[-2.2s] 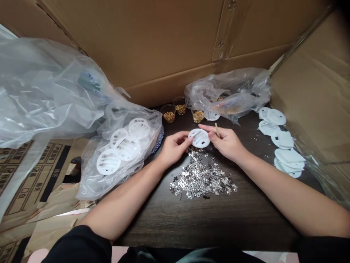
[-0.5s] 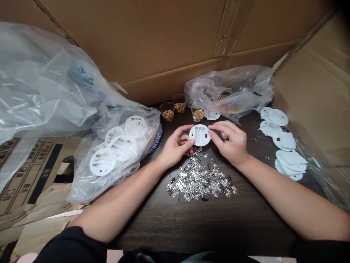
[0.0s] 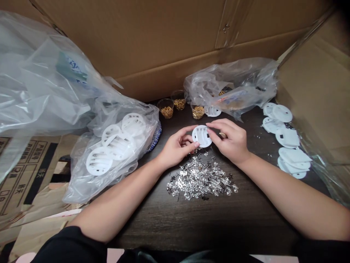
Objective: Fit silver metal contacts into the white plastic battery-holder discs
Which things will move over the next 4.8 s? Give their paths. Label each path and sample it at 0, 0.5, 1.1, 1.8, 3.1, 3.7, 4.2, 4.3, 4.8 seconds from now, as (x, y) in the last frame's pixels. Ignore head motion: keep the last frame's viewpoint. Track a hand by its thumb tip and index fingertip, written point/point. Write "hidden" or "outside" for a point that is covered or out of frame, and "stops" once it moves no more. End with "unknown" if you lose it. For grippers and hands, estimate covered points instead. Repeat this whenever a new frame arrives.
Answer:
white plastic battery-holder disc: (202, 136) (202, 137) (202, 137) (204, 140) (203, 142) (203, 142) (203, 143) (204, 143) (205, 146)
thin wooden stick: (221, 135) (220, 137) (220, 136) (220, 140) (214, 149) (217, 144) (217, 144) (219, 143) (224, 142)
left hand: (202, 145)/(199, 128) (202, 146)/(200, 129) (203, 146)/(200, 129) (204, 149)/(204, 131) (202, 150)/(204, 131) (203, 151)/(205, 132) (203, 151)/(205, 133) (204, 154)/(205, 133) (208, 162)/(203, 137)
right hand: (210, 131)/(205, 126) (209, 133)/(204, 127) (209, 132)/(205, 129) (206, 135)/(202, 132) (205, 139)/(202, 135) (204, 138)/(202, 136) (204, 139)/(202, 139) stops

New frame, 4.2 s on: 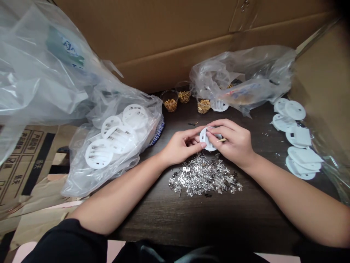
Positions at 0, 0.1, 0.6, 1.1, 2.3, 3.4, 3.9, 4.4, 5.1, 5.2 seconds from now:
white plastic battery-holder disc: (208, 139) (209, 139) (211, 141) (210, 143) stops
thin wooden stick: (223, 140) (226, 139) (232, 138) (229, 140) (239, 145) (237, 144) (239, 144) (239, 145) (231, 141) (234, 142)
left hand: (209, 147)/(211, 128) (210, 150)/(211, 128) (213, 159)/(209, 132) (213, 158)/(206, 135) (211, 163)/(208, 132) stops

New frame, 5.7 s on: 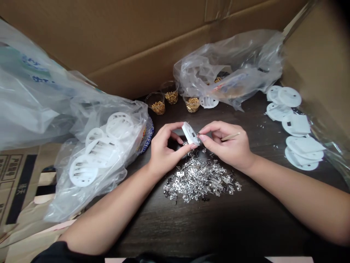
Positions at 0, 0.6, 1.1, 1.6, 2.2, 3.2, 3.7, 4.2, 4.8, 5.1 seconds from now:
white plastic battery-holder disc: (191, 134) (183, 130) (183, 130) (175, 122) (176, 123) (178, 123) (178, 124) (189, 131) (200, 143) (200, 143)
thin wooden stick: (229, 137) (221, 125) (222, 136) (215, 123) (219, 143) (217, 150) (215, 152) (231, 132) (226, 136) (220, 142)
small silver metal contact: (198, 135) (195, 136) (192, 138) (205, 124) stops
small silver metal contact: hidden hidden hidden hidden hidden hidden hidden (209, 148) (199, 129) (198, 133)
left hand: (196, 148)/(184, 125) (191, 140)/(177, 122) (191, 140)/(175, 122) (180, 126)/(169, 118) (180, 126)/(170, 118) (181, 127)/(172, 119) (182, 128)/(172, 119) (189, 141)/(183, 124) (198, 159)/(197, 132) (198, 161)/(196, 132)
right hand: (201, 137)/(200, 135) (197, 135)/(195, 132) (195, 140)/(195, 136) (210, 124)/(204, 121) (216, 156)/(213, 155) (216, 165)/(216, 162) (215, 163)/(218, 164) (213, 146)/(213, 146) (205, 131)/(202, 133) (204, 136)/(199, 136)

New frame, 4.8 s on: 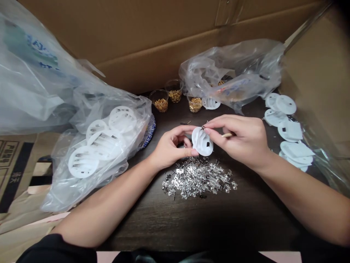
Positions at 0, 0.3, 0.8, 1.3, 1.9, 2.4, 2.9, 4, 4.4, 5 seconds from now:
thin wooden stick: (228, 135) (222, 141) (217, 134) (215, 137) (216, 134) (211, 150) (266, 119) (234, 120) (235, 120) (224, 125)
small silver metal contact: (203, 128) (202, 131) (201, 132) (200, 135) hidden hidden hidden hidden hidden hidden
left hand: (200, 156)/(199, 131) (200, 158)/(199, 131) (201, 159)/(200, 132) (203, 159)/(200, 133) (203, 160)/(201, 134) (202, 157)/(199, 134) (193, 151)/(197, 135) (193, 148)/(199, 137) stops
right hand: (208, 130)/(205, 131) (207, 134)/(202, 134) (207, 134)/(203, 134) (206, 136)/(201, 138) (205, 136)/(204, 138) (205, 140)/(198, 141) (249, 103)/(215, 131) (255, 92)/(223, 132) (260, 89)/(224, 131) (252, 89)/(223, 131)

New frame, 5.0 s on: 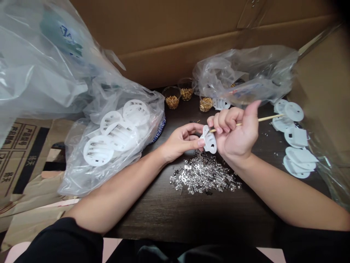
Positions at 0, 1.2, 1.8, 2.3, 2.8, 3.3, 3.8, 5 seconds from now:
white plastic battery-holder disc: (209, 140) (210, 147) (211, 146) (211, 146) (209, 144) (208, 144) (204, 137) (196, 131)
thin wooden stick: (242, 124) (233, 146) (221, 145) (216, 138) (209, 137) (206, 138) (215, 133) (224, 137)
left hand: (206, 145)/(208, 132) (208, 150)/(209, 144) (211, 150)/(208, 145) (210, 149)/(208, 144) (210, 147)/(203, 146) (210, 148)/(205, 146) (205, 135)/(204, 130) (197, 123)/(194, 124)
right hand: (277, 91)/(239, 130) (233, 154)/(225, 143) (221, 147)/(213, 141) (222, 148)/(211, 129) (214, 146)/(206, 130) (212, 148)/(203, 134) (209, 139)/(205, 127) (213, 139)/(213, 136)

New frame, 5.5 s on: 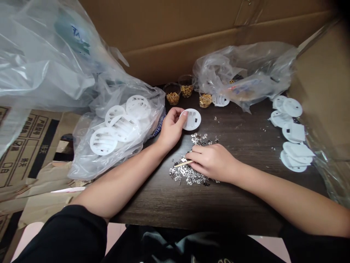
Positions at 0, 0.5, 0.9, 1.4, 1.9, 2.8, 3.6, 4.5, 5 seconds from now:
white plastic battery-holder disc: (190, 119) (191, 119) (188, 119) (195, 128) (199, 126) (205, 128) (206, 131) (205, 131) (204, 129)
thin wooden stick: (185, 163) (180, 163) (192, 157) (225, 115) (231, 114) (231, 113) (224, 118) stops
left hand: (188, 111)/(185, 115) (188, 111)/(185, 115) (185, 110)/(183, 114) (196, 119)/(197, 117) (202, 125)/(201, 115) (209, 143)/(206, 116) (210, 146)/(209, 119) (210, 145)/(208, 119) (209, 143)/(206, 118)
right hand: (189, 161)/(190, 160) (186, 160)/(187, 159) (193, 153)/(189, 154) (212, 121)/(208, 118) (213, 118)/(212, 115) (216, 115)/(214, 114) (206, 124)/(209, 122) (212, 121)/(211, 120) (213, 122)/(209, 118)

